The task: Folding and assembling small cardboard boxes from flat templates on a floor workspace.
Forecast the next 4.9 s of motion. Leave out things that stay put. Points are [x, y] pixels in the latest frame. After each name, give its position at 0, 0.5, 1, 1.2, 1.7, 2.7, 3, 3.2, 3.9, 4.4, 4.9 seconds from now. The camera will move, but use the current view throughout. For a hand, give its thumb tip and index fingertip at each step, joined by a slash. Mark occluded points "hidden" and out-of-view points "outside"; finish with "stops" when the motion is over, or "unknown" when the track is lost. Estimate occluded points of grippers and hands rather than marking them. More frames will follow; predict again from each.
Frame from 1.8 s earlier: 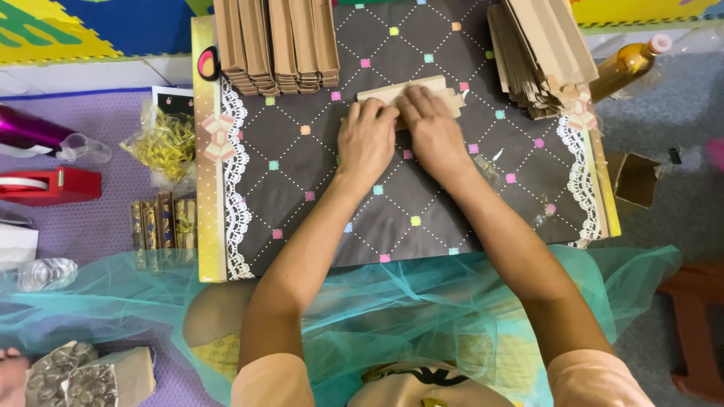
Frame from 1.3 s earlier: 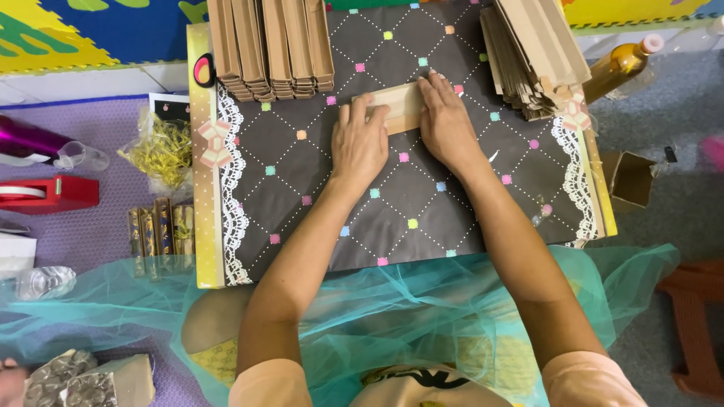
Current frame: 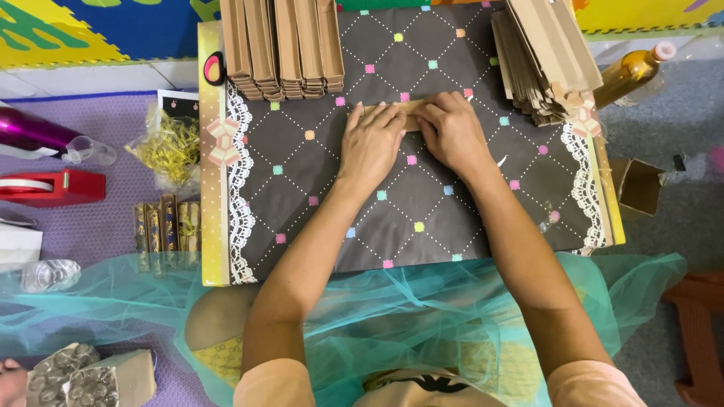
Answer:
brown cardboard box template: [411, 115] [406, 112] [407, 116] [408, 118] [409, 123] stops
left hand: [402, 132]/[403, 116] [397, 122]/[395, 120] [398, 128]/[395, 123] [399, 131]/[397, 125] [401, 132]/[399, 129] [389, 135]/[385, 138] [391, 136]/[384, 140] [397, 139]/[390, 142] [397, 141]/[396, 134] [393, 133]/[387, 139] [393, 139]/[392, 124]
right hand: [420, 122]/[417, 115] [414, 128]/[417, 123] [415, 130]/[423, 123] [417, 120]/[424, 123] [422, 125]/[425, 117] [416, 138]/[420, 132] [415, 129]/[419, 126] [418, 133]/[422, 122] [424, 132]/[421, 128] [416, 140]/[417, 132] [434, 133]/[433, 127]

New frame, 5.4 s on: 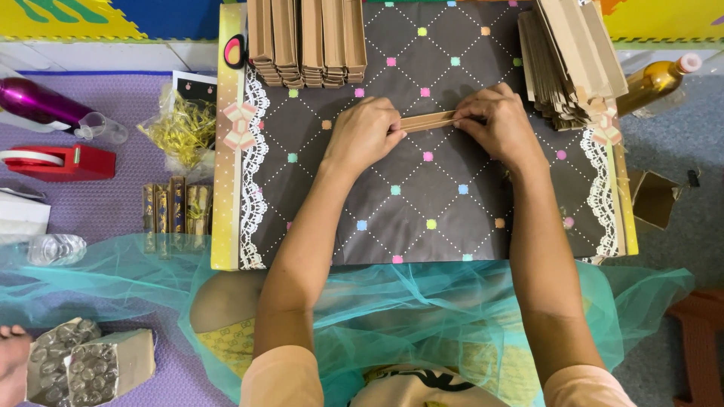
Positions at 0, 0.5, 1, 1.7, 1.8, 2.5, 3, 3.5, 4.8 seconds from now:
brown cardboard box template: [427, 121] [427, 125] [426, 131] [427, 133] [428, 133] [428, 137] [423, 143] [422, 160] [418, 175]
left hand: [396, 130]/[386, 136] [398, 133]/[384, 145] [400, 144]/[393, 147] [412, 157]/[429, 124] [414, 160]/[430, 125] [417, 144]/[423, 125] [414, 144]/[426, 113] [416, 133]/[419, 113] [410, 145]/[417, 121]
right hand: [458, 125]/[457, 120] [455, 126]/[453, 121] [453, 127]/[450, 121] [441, 126]/[441, 108] [441, 126]/[443, 109] [440, 147]/[434, 139] [446, 131]/[439, 122] [431, 138]/[437, 114] [430, 129]/[436, 113]

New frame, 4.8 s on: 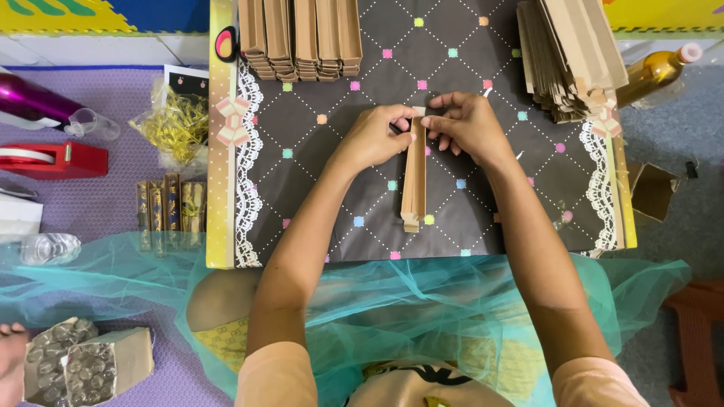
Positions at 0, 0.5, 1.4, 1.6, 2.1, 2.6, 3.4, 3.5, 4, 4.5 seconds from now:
brown cardboard box template: [415, 170] [415, 172] [425, 177] [425, 178] [424, 175] [434, 176] [453, 145] [454, 131] [447, 123] [441, 119]
left hand: [407, 139]/[414, 115] [404, 140]/[411, 116] [413, 142]/[416, 121] [414, 144]/[418, 122] [407, 132]/[420, 119] [407, 132]/[417, 117] [402, 138]/[402, 138] [398, 137]/[408, 129] [406, 158]/[422, 121] [427, 170]/[425, 142]
right hand: [426, 122]/[433, 107] [427, 123]/[428, 116] [427, 126]/[425, 121] [424, 128]/[424, 122] [434, 123]/[433, 104] [428, 125]/[427, 120] [460, 110]/[457, 100] [477, 93]/[476, 90] [487, 87]/[493, 99] [455, 108]/[462, 101]

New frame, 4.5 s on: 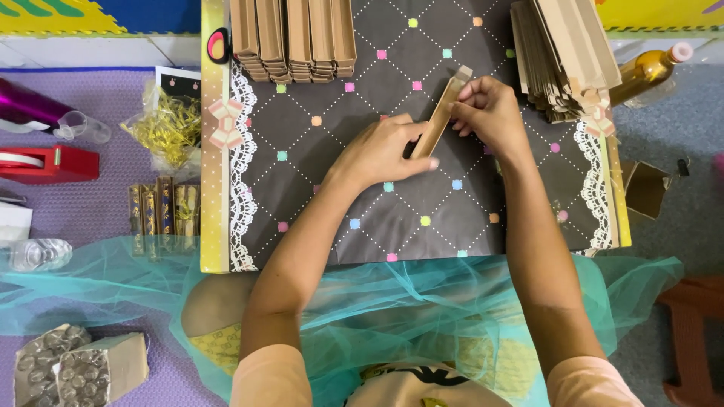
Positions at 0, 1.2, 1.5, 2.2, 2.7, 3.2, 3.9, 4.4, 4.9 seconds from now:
brown cardboard box template: [439, 118] [423, 159] [423, 163] [424, 165] [424, 166] [424, 165] [420, 162] [415, 123] [411, 119]
left hand: [425, 169]/[423, 141] [414, 153]/[415, 111] [416, 153]/[409, 105] [414, 157]/[416, 113] [414, 156]/[416, 113] [414, 155]/[418, 112] [403, 130]/[420, 107] [405, 133]/[416, 94] [404, 129]/[400, 114]
right hand: [453, 106]/[460, 99] [432, 118]/[434, 96] [431, 119]/[429, 108] [425, 122]/[428, 116] [429, 121]/[427, 116] [431, 122]/[428, 115] [424, 120]/[428, 101] [417, 141]/[424, 112] [425, 132]/[420, 124]

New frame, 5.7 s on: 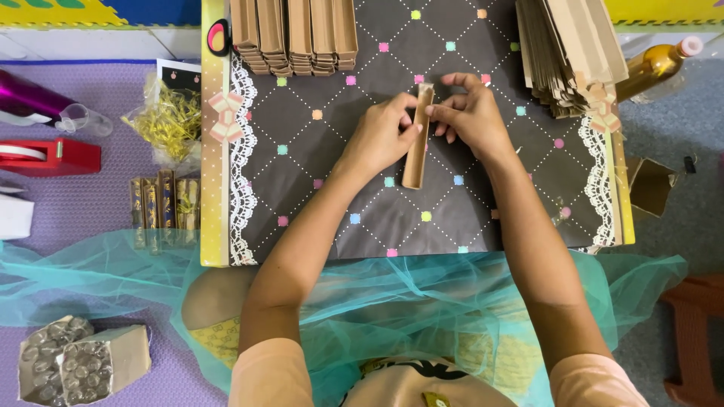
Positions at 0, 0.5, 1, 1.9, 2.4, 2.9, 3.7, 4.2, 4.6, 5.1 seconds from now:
brown cardboard box template: [419, 138] [420, 153] [421, 154] [421, 161] [421, 161] [422, 161] [424, 162] [428, 162] [426, 167] [403, 152]
left hand: [413, 129]/[415, 109] [410, 144]/[412, 103] [417, 147]/[414, 104] [419, 155]/[419, 112] [417, 155]/[420, 113] [419, 157]/[417, 112] [419, 157]/[419, 113] [412, 129]/[417, 111] [403, 123]/[402, 122] [378, 111]/[376, 113]
right hand: [433, 111]/[444, 84] [429, 113]/[428, 102] [431, 114]/[430, 102] [428, 113]/[429, 109] [425, 116]/[426, 112] [427, 116]/[426, 113] [430, 116]/[428, 113] [430, 118]/[427, 110] [418, 122]/[416, 114] [411, 179]/[408, 161]

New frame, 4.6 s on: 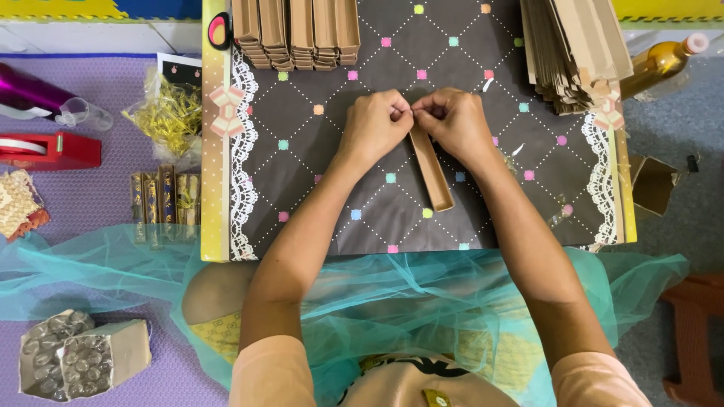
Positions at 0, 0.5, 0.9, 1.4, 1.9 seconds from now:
brown cardboard box template: [429, 164] [406, 148] [402, 141] [417, 88] [367, 9]
left hand: [407, 118]/[405, 118] [381, 106]/[379, 108] [374, 102]/[372, 103] [372, 89]/[367, 58] [390, 104]/[390, 100]
right hand: [421, 118]/[419, 110] [414, 175]/[411, 158] [433, 191]/[422, 183] [443, 146]/[437, 137] [386, 61]/[387, 51]

